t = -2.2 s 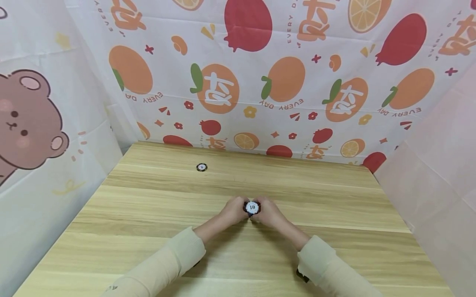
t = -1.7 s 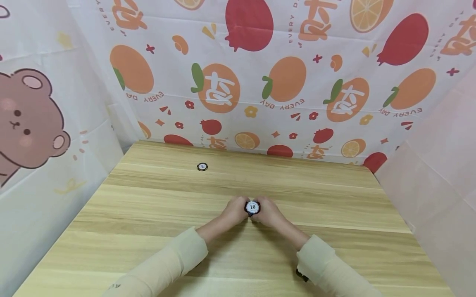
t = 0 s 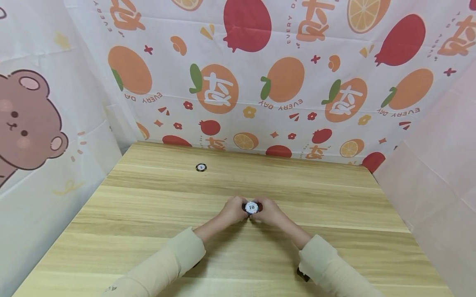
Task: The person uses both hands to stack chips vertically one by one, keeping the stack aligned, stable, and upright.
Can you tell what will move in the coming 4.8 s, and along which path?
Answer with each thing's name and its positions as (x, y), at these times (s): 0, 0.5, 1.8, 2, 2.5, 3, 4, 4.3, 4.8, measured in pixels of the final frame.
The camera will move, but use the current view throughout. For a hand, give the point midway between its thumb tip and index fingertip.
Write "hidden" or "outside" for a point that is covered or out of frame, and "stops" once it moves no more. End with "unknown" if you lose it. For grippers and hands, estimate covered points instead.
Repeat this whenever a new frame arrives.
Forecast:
black poker chip with small white center: (201, 167) (201, 167) (202, 174) (203, 176) (204, 178) (205, 180) (212, 185) (216, 187) (225, 191)
left hand: (236, 214) (223, 206) (190, 174) (191, 175) (189, 178) (191, 184) (199, 189) (203, 189) (213, 193)

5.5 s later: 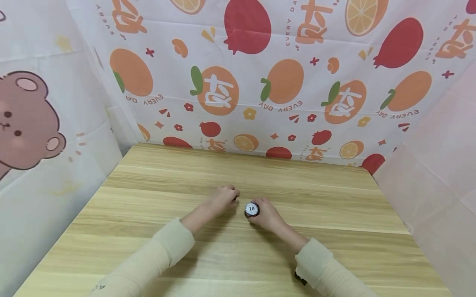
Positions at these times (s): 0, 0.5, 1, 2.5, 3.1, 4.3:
black poker chip with small white center: (235, 198) (247, 202) (254, 207) stops
left hand: (225, 201) (235, 207) (242, 208) (231, 214) (232, 214) (236, 211)

